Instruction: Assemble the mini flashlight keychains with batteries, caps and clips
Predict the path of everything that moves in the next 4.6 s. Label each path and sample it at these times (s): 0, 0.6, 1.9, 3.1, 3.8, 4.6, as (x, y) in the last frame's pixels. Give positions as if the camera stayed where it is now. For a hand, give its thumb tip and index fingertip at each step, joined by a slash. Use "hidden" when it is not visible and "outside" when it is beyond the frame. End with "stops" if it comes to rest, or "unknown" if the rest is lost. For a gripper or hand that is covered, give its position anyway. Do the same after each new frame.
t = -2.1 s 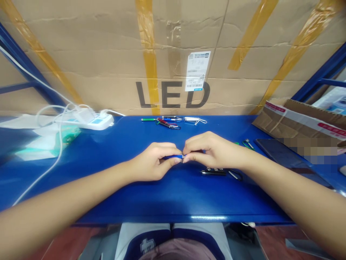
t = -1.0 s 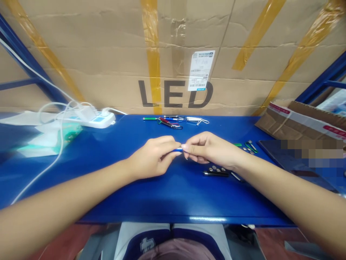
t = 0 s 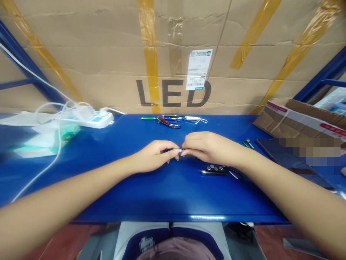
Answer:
blue mini flashlight keychain: (178, 151) (176, 146) (164, 123) (154, 125) stops
green flashlight body: (233, 143) (233, 143) (233, 143) (181, 146) stops
left hand: (181, 150)/(181, 157) (177, 148)/(182, 150) (167, 126)/(170, 120) (181, 148)/(179, 146) (183, 149)/(186, 147) (184, 150)/(186, 146)
right hand: (183, 153)/(185, 156) (177, 146)/(185, 154) (215, 147)/(217, 147) (195, 150)/(194, 145) (196, 140)/(192, 141) (194, 140)/(193, 139)

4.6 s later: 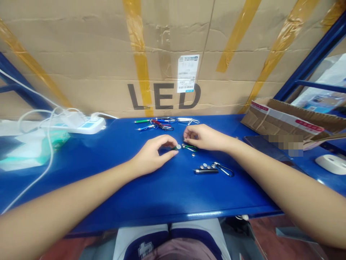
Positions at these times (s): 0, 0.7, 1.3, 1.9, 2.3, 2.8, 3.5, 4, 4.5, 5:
silver button battery: hidden hidden hidden hidden (182, 143) (182, 144) (182, 132) (182, 127) (176, 138) (176, 143)
right hand: (186, 142)/(186, 140) (178, 143)/(175, 137) (177, 146)/(174, 141) (183, 141)/(181, 138) (189, 148)/(185, 144) (182, 144)/(182, 144) (180, 132)/(181, 130) (182, 127)/(182, 126) (176, 141)/(175, 138) (177, 148)/(174, 141)

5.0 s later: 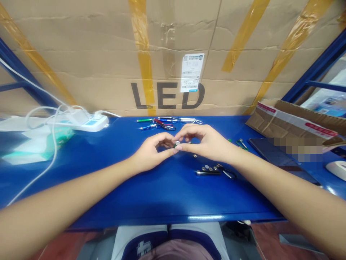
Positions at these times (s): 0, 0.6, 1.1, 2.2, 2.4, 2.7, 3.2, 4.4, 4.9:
green flashlight body: (176, 144) (176, 145) (176, 145) (176, 144) (176, 144) (175, 143) (175, 142) (164, 138) (164, 144)
green end cap with carabiner clip: (192, 146) (192, 146) (192, 146) (192, 146) (192, 146) hidden hidden (181, 139) (181, 143)
silver button battery: (195, 155) (195, 154) (188, 144) (180, 136) (176, 134) (176, 139) (176, 139) (165, 135) hidden
left hand: (179, 150)/(177, 144) (179, 150)/(177, 145) (178, 151)/(177, 144) (178, 150)/(176, 144) (178, 149)/(176, 143) (178, 150)/(176, 143) (178, 149)/(175, 142) (172, 137)/(172, 140) (178, 144)/(178, 146)
right hand: (178, 148)/(175, 141) (200, 155)/(195, 156) (191, 148)/(187, 147) (181, 137)/(180, 134) (180, 138)/(177, 131) (179, 143)/(171, 136) (181, 143)/(171, 136) (181, 138)/(182, 139) (178, 142)/(177, 139)

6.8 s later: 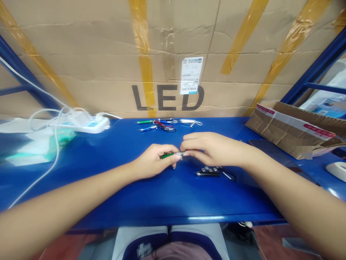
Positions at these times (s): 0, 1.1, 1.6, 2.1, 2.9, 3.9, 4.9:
green flashlight body: (169, 155) (171, 152) (171, 155) (166, 153) (154, 134) (147, 130) (147, 130)
green end cap with carabiner clip: (183, 154) hidden (180, 149) (180, 148) (163, 134) (156, 131) (156, 131)
black flashlight body: (208, 174) (208, 174) (208, 174) (208, 174) (209, 175) (183, 148) (178, 143)
left hand: (181, 156)/(178, 163) (179, 147)/(180, 157) (178, 149)/(182, 157) (179, 151)/(177, 156) (161, 135)/(161, 134) (182, 149)/(187, 147) (180, 148)/(183, 143)
right hand: (187, 153)/(188, 160) (178, 148)/(184, 156) (181, 151)/(186, 157) (179, 148)/(189, 156) (207, 172)/(208, 163) (205, 166)/(201, 152) (199, 154)/(195, 158)

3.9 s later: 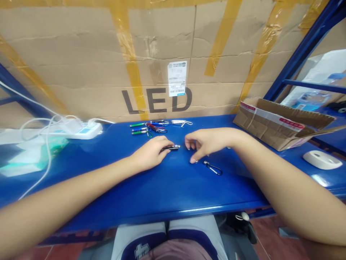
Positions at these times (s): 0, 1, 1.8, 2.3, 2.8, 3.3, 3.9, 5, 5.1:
black flashlight body: (171, 147) (165, 143) stops
silver button battery: hidden hidden hidden hidden hidden hidden (179, 145) (166, 139) (165, 139)
left hand: (170, 149)/(176, 147) (168, 148)/(171, 143) (166, 146)/(168, 142) (168, 147)/(168, 142) (169, 148)/(168, 143) (168, 147)/(168, 144) (168, 148)/(169, 144) (169, 148)/(169, 142) (169, 147)/(168, 141)
right hand: (191, 163)/(189, 151) (186, 152)/(182, 156) (165, 142)/(167, 137) (164, 142)/(165, 139) (165, 142)/(163, 136) (182, 147)/(177, 144) (180, 147)/(179, 146) (170, 139)/(165, 140) (169, 140)/(164, 142)

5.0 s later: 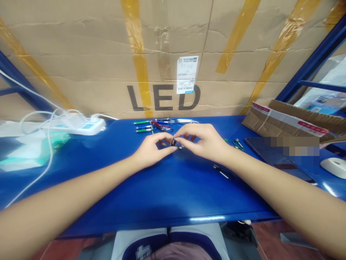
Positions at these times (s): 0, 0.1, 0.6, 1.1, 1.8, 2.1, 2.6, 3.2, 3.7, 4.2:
silver button battery: (175, 139) (175, 139) (174, 142) (175, 146) hidden hidden hidden hidden hidden hidden
silver button battery: (180, 147) (180, 147) (180, 147) (180, 146) (176, 136) (175, 138) (174, 139) (175, 139) (174, 140) (173, 135)
right hand: (180, 139)/(174, 140) (179, 140)/(174, 142) (185, 142)/(179, 138) (183, 147)/(181, 147) (178, 136)/(178, 136) (179, 138)/(176, 139) (180, 139)/(178, 141) (179, 139)/(178, 143) (178, 140)/(177, 142) (186, 145)/(183, 142)

